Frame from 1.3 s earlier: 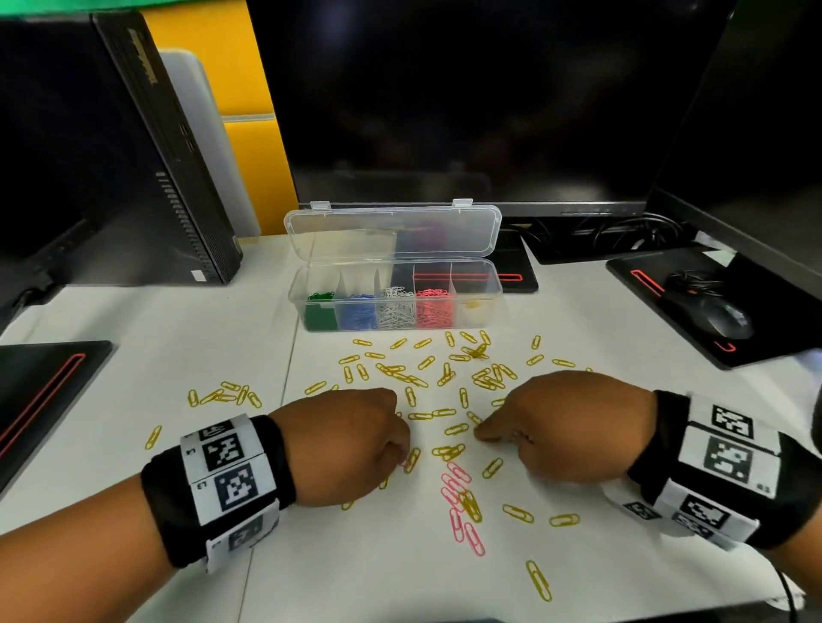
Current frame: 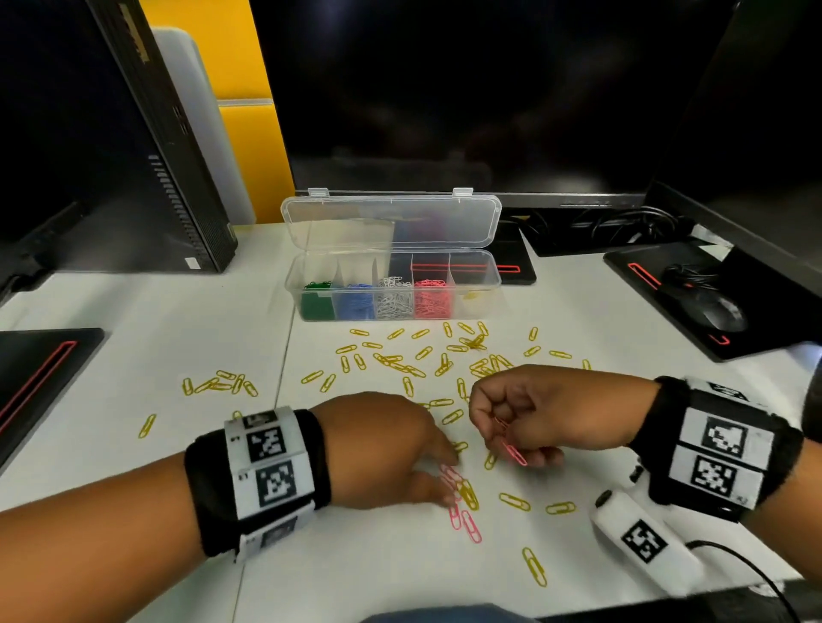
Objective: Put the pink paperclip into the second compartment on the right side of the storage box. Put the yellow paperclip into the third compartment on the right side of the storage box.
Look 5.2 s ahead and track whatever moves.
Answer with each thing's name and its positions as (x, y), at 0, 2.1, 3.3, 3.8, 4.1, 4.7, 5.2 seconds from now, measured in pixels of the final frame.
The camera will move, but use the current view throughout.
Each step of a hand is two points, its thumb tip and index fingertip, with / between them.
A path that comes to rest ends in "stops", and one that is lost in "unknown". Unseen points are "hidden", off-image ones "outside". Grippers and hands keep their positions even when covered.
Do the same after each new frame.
left hand: (459, 492)/(467, 457) (432, 251)/(428, 266) (192, 386)/(219, 375) unknown
right hand: (512, 444)/(488, 443) (333, 591)/(340, 588) (452, 289)/(433, 291) unknown

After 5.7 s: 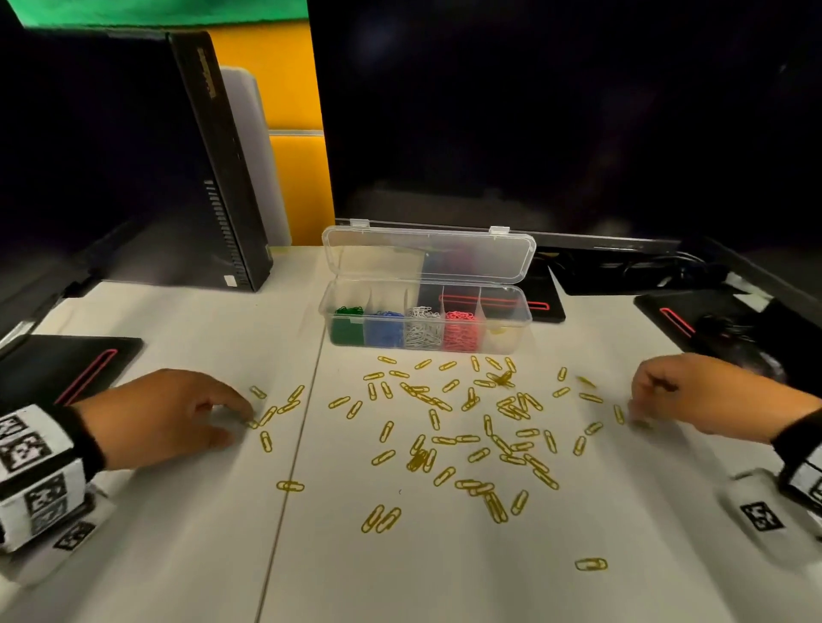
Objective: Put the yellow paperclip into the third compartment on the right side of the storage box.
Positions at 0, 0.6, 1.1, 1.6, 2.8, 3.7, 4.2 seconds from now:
left hand: (235, 439)/(255, 425) (218, 347)/(200, 366) (264, 395)/(272, 393) (178, 392)/(180, 392) (273, 405)/(271, 408) (276, 452)/(284, 448) (300, 360)/(273, 389)
right hand: (628, 404)/(645, 411) (660, 388)/(658, 392) (581, 376)/(592, 384) (651, 390)/(621, 377) (616, 404)/(601, 407) (577, 360)/(587, 365) (517, 277)/(498, 281)

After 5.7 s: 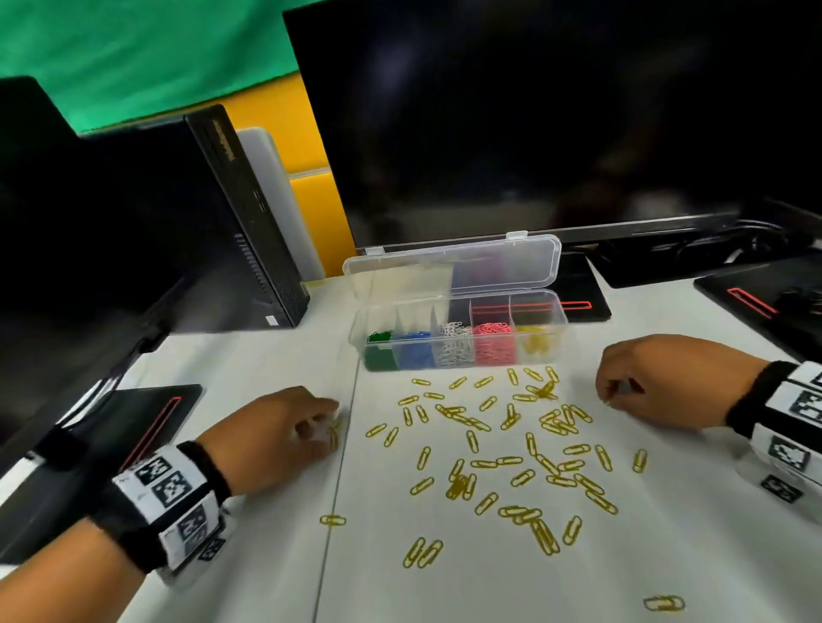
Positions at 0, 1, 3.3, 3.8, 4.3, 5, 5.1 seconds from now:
left hand: (333, 450)/(343, 418) (319, 427)/(351, 421) unknown
right hand: (601, 397)/(596, 403) (652, 613)/(660, 587) (517, 440)/(526, 434) (542, 298)/(512, 299) (668, 406)/(644, 407) (657, 422)/(655, 425) (652, 414)/(657, 415)

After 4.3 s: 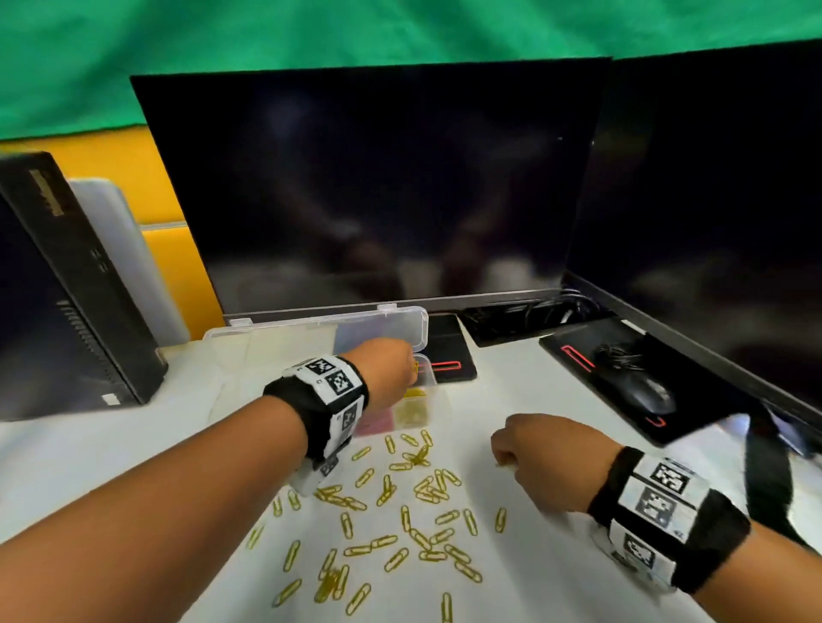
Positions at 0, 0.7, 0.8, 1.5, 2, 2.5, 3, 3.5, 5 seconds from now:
left hand: (408, 365)/(405, 372) (325, 407)/(333, 415) (275, 467)/(275, 464) (252, 501)/(279, 497) (275, 514)/(288, 464) (262, 509)/(263, 514) (260, 484)/(250, 497) (250, 476)/(265, 470) (324, 485)/(340, 463)
right hand: (521, 460)/(503, 463) (513, 478)/(511, 481) (508, 471)/(511, 472) (491, 522)/(480, 514) (451, 433)/(432, 419) (412, 462)/(414, 464) (415, 364)/(414, 375) (430, 406)/(416, 399) (426, 449)/(408, 457)

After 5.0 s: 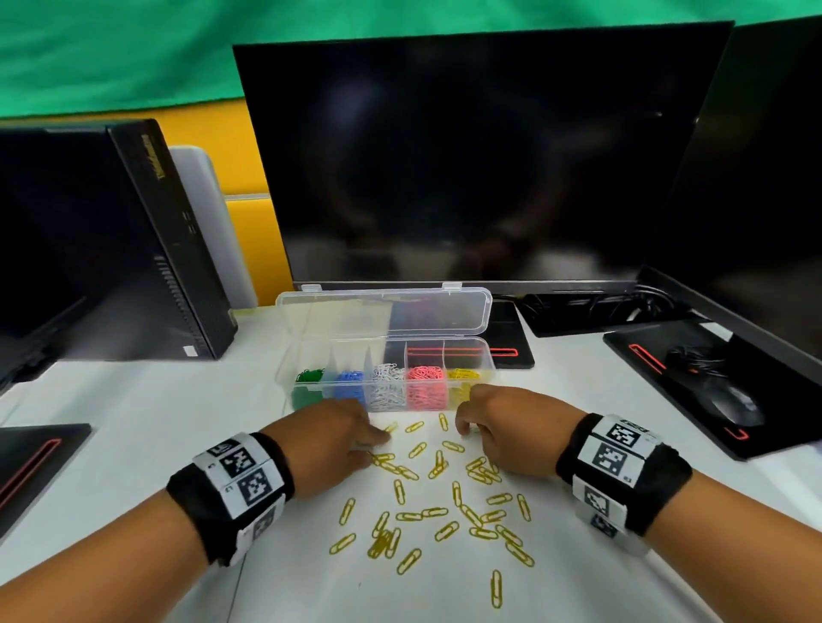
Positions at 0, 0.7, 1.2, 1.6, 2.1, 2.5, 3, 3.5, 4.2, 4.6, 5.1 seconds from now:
bunch of yellow paperclips: hidden hidden hidden hidden (427, 413) (423, 408) (418, 403) (437, 391) (460, 377) hidden hidden
left hand: (379, 451)/(394, 433) (346, 432)/(362, 439) (353, 468)/(348, 457) (344, 429)/(350, 430) (348, 444)/(354, 439) (354, 419)/(331, 443) (368, 468)/(382, 449) (368, 473)/(369, 467) (362, 439)/(361, 441) (396, 383)/(395, 393) (461, 346)/(482, 356)
right hand: (480, 430)/(461, 436) (473, 434)/(468, 440) (474, 420)/(477, 425) (443, 445)/(448, 445) (425, 419)/(404, 417) (419, 444)/(415, 449) (425, 417)/(402, 410) (414, 432)/(406, 419) (455, 345)/(446, 345) (479, 465)/(466, 438) (493, 468)/(474, 472)

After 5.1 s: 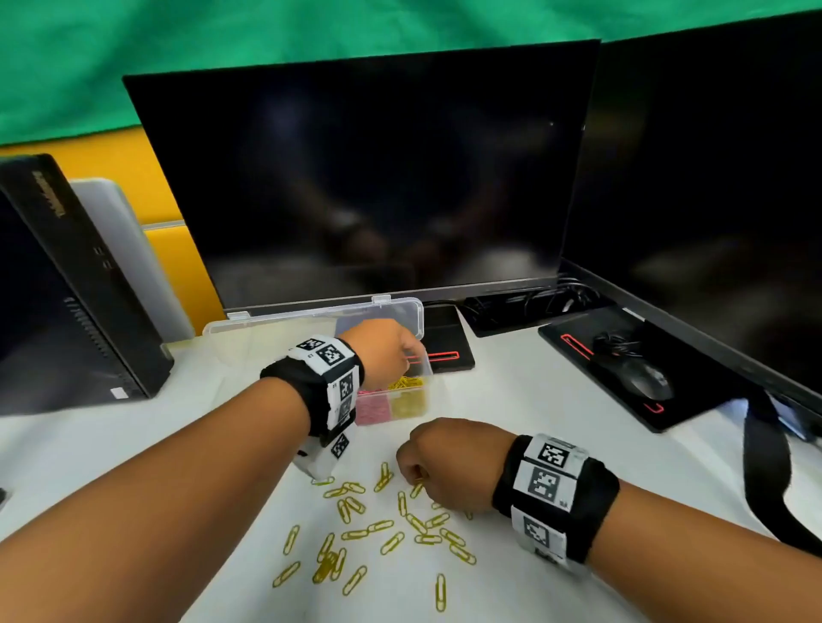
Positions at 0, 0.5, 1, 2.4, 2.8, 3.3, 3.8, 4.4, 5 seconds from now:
bunch of yellow paperclips: (326, 565) (326, 565) (326, 565) hidden hidden (370, 429) (405, 387) hidden hidden
left hand: (398, 357)/(421, 364) (338, 470)/(350, 459) (337, 486)/(345, 490) (376, 569)/(370, 556) (355, 519)/(362, 527) (359, 434)/(375, 418) (380, 348)/(393, 352) (359, 466)/(389, 453) (321, 573)/(323, 533)
right hand: (435, 472)/(418, 479) (410, 350)/(396, 352) (379, 476)/(368, 484) (386, 549)/(384, 519) (397, 524)/(398, 521) (421, 361)/(414, 372) (424, 483)/(403, 490) (431, 434)/(428, 449) (409, 470)/(392, 490)

